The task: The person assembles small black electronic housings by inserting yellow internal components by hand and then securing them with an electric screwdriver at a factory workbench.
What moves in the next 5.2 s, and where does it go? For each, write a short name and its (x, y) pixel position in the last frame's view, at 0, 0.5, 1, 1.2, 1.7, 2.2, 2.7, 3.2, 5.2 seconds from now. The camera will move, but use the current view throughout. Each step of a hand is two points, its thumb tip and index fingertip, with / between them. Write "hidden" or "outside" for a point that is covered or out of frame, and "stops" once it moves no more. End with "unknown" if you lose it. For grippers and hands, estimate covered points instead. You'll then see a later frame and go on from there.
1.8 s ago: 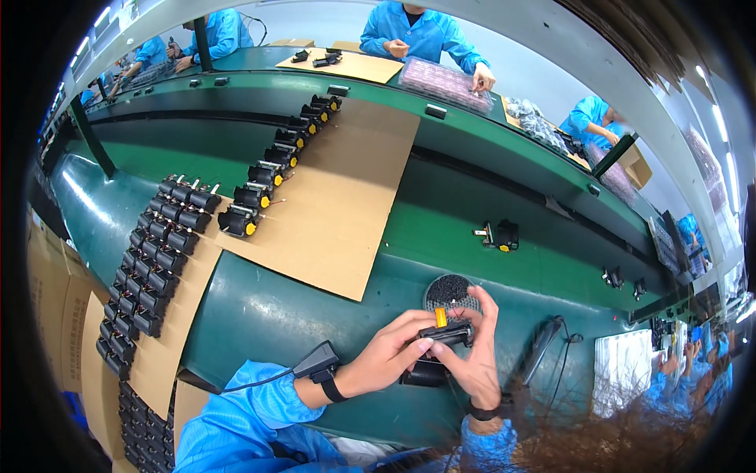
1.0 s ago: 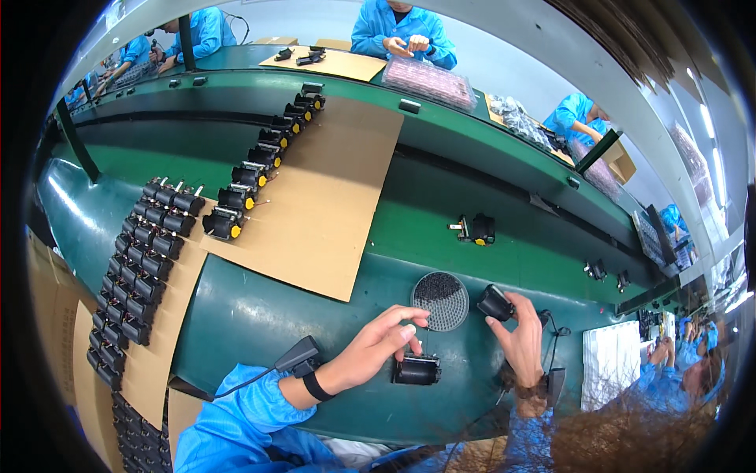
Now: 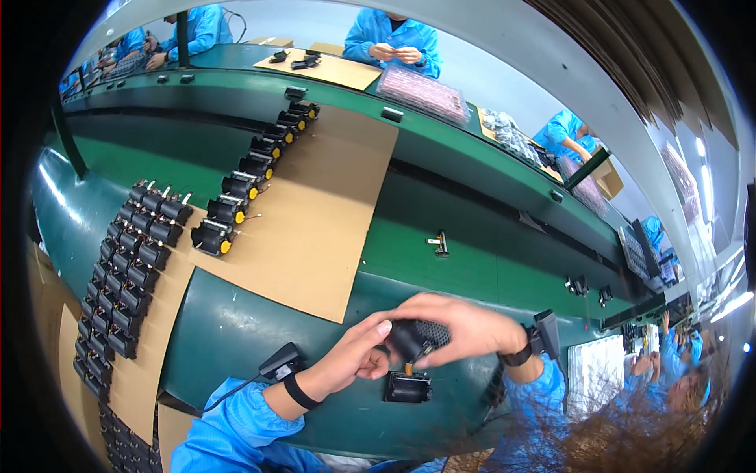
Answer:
black housing with yellow gear: (408, 341) (393, 327) (396, 334) (400, 335) (396, 321) (401, 329) (404, 328) (417, 339) (422, 359)
small component with yellow ribbon: (441, 242) (435, 242) (480, 258) (481, 268) (487, 263) (487, 339) (429, 351) (424, 344) (428, 356)
left hand: (385, 321)/(402, 316) (388, 340)/(393, 319) (382, 351)/(395, 323) (380, 351)/(396, 321) (371, 296)/(393, 300) (382, 309)/(405, 304) (386, 327)/(400, 307) (410, 357)/(409, 317) (411, 357)/(417, 351)
right hand: (423, 367)/(394, 313) (427, 249)/(436, 238) (489, 243)/(483, 245) (480, 253)/(478, 250) (483, 252)/(488, 243) (488, 324)/(485, 295) (428, 346)/(441, 329) (426, 345)/(441, 333) (423, 386)/(429, 355)

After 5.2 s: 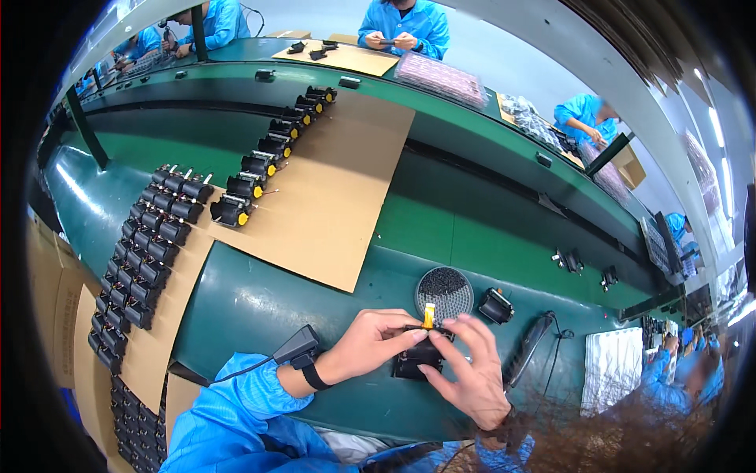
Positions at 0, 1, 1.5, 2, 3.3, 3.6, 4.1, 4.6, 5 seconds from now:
black housing with yellow gear: (495, 306) hidden hidden hidden (279, 214) (267, 224) stops
black housing with yellow gear: (428, 332) (356, 81) (326, 93) stops
black housing with yellow gear: (573, 263) (573, 263) (573, 263) (573, 263) (573, 263) (573, 263) (573, 263) (549, 255) (447, 285)
black housing with yellow gear: (415, 364) hidden hidden hidden (433, 367) (430, 367) (426, 366) (423, 368) (417, 366)
left hand: (419, 332)/(426, 327) (417, 366)/(420, 360) (412, 344)/(414, 339) (408, 356)/(410, 351) (428, 363)/(428, 360) (429, 373)/(430, 367) (418, 370)/(419, 364) (419, 360)/(419, 357) (412, 306)/(423, 296)
right hand: (431, 364)/(436, 330) (362, 85)/(376, 81) (338, 85)/(344, 87) (411, 101)/(413, 103) (275, 234)/(290, 206) (263, 242)/(277, 210) (286, 240)/(301, 211) (541, 259)/(560, 244) (470, 301)/(470, 260)

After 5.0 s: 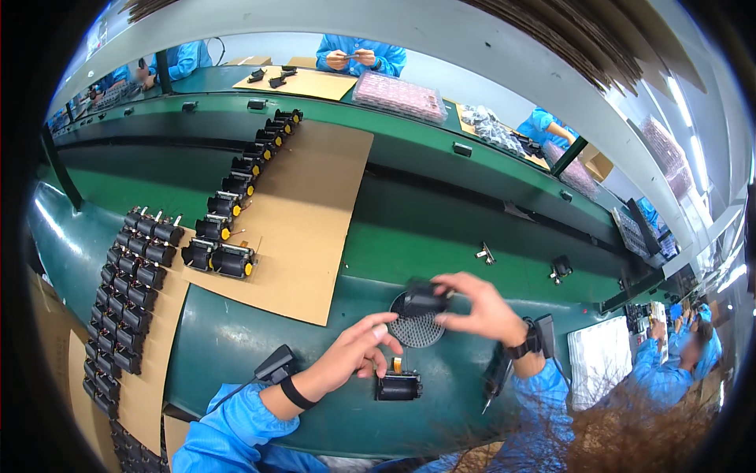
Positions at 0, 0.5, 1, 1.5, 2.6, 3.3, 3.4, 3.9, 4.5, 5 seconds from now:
black housing with yellow gear: (422, 302) (389, 323) (382, 324) (389, 318) (385, 327) (403, 313) (404, 312) (405, 318) (401, 316) (351, 280)
small component with yellow ribbon: (486, 252) (483, 254) (476, 245) (453, 276) (408, 332) (403, 327) (402, 327) (398, 324) (401, 318) hidden
left hand: (385, 330)/(396, 318) (376, 330)/(391, 317) (377, 336)/(395, 309) (373, 320)/(391, 299) (383, 337)/(385, 302) (403, 359)/(394, 310) (403, 359)/(395, 313) (395, 341)/(406, 336) (395, 342)/(401, 330) (335, 285)/(377, 306)
right hand: (442, 318)/(438, 278) (482, 257)/(487, 243) (479, 242)/(482, 237) (460, 282)/(468, 257) (410, 333)/(422, 317) (421, 337)/(434, 322) (422, 339)/(434, 321) (402, 342)/(406, 318) (417, 341)/(434, 297) (381, 301)/(373, 249)

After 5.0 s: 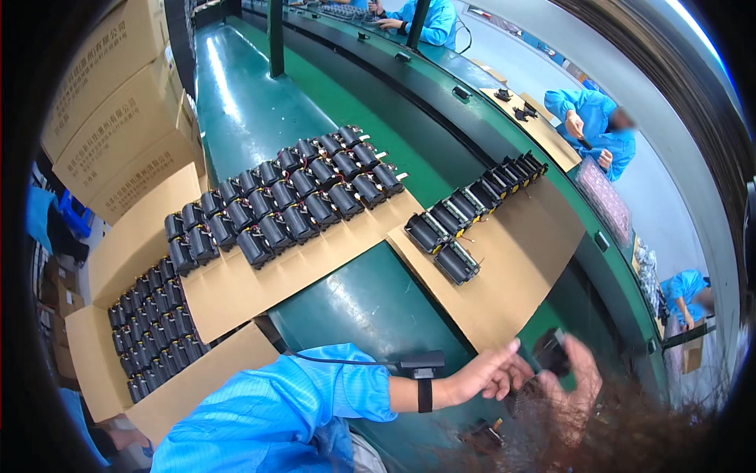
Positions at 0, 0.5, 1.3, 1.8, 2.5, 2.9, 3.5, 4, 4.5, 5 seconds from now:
black housing with yellow gear: (552, 352) (480, 245) (475, 247) stops
black housing with yellow gear: (628, 418) (628, 418) (628, 418) (611, 380) (527, 405) (530, 402) (532, 396) (544, 396) (539, 406) (530, 413)
small component with yellow ribbon: (620, 421) (620, 421) (620, 421) (620, 421) (588, 392) (582, 386) (560, 407) (525, 410) (526, 406) (526, 403)
left hand: (515, 339)/(525, 373) (514, 413)/(507, 419) (505, 410)/(489, 419) (503, 400)/(510, 397) (508, 368)/(519, 372) (507, 382)/(520, 379) (506, 384)/(519, 375) (506, 410)/(528, 367) (502, 424)/(538, 386) (505, 396)/(511, 395)
right hand: (543, 375)/(568, 337) (476, 256)/(490, 236) (594, 364)/(602, 358) (599, 386)/(609, 381) (586, 397)/(596, 393) (594, 384)/(597, 381) (560, 408)/(575, 388) (517, 413)/(538, 400) (508, 415)/(530, 408) (503, 414)/(531, 397)

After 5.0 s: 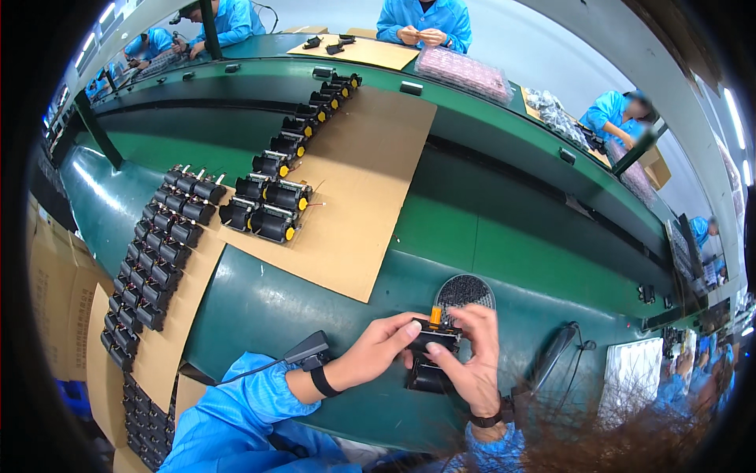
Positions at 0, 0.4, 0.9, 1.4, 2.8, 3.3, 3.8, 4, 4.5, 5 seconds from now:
black housing with yellow gear: (433, 338) (438, 347) (440, 343) (438, 337) (301, 172) stops
black electric screwdriver: (549, 357) (549, 357) (549, 357) (549, 357) (549, 357) (549, 357) (549, 357) (549, 357) (553, 378) (555, 330)
left hand: (418, 325)/(434, 317) (421, 329)/(435, 331) (427, 341)/(436, 332) (428, 338)/(432, 323) (435, 329)/(439, 348) (425, 318)/(428, 326) (434, 366)/(439, 344) (431, 396)/(453, 358) (425, 390)/(453, 349) (422, 386)/(455, 354)
right hand: (433, 343)/(452, 310) (432, 341)/(440, 321) (440, 339)/(452, 310) (447, 342)/(476, 297) (337, 169)/(341, 153) (457, 368)/(461, 338) (497, 365)/(508, 361) (548, 359)/(568, 356) (562, 369)/(568, 340) (588, 364)/(570, 288)

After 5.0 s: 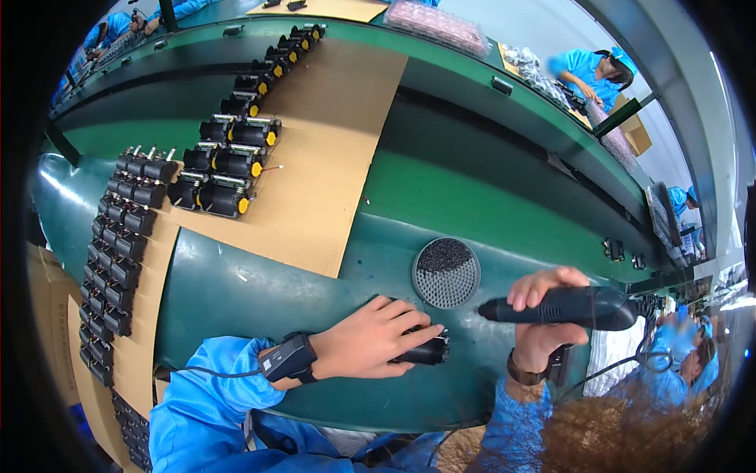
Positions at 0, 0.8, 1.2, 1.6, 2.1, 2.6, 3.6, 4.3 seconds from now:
black electric screwdriver: (561, 307) (545, 297) (541, 298) (541, 296) (546, 308) (533, 339) (521, 338) (543, 319)
left hand: (407, 362)/(440, 325) (411, 363)/(432, 329) (409, 366)/(431, 328) (409, 366)/(432, 326) (413, 364)/(433, 327) (413, 363)/(432, 325) (413, 363)/(432, 325) (407, 362)/(424, 320)
right hand: (591, 341)/(567, 255) (586, 328)/(536, 280) (584, 330)/(535, 282) (585, 329)/(535, 281) (593, 343)/(549, 292) (584, 379)/(535, 331) (547, 390)/(508, 338) (605, 343)/(570, 296)

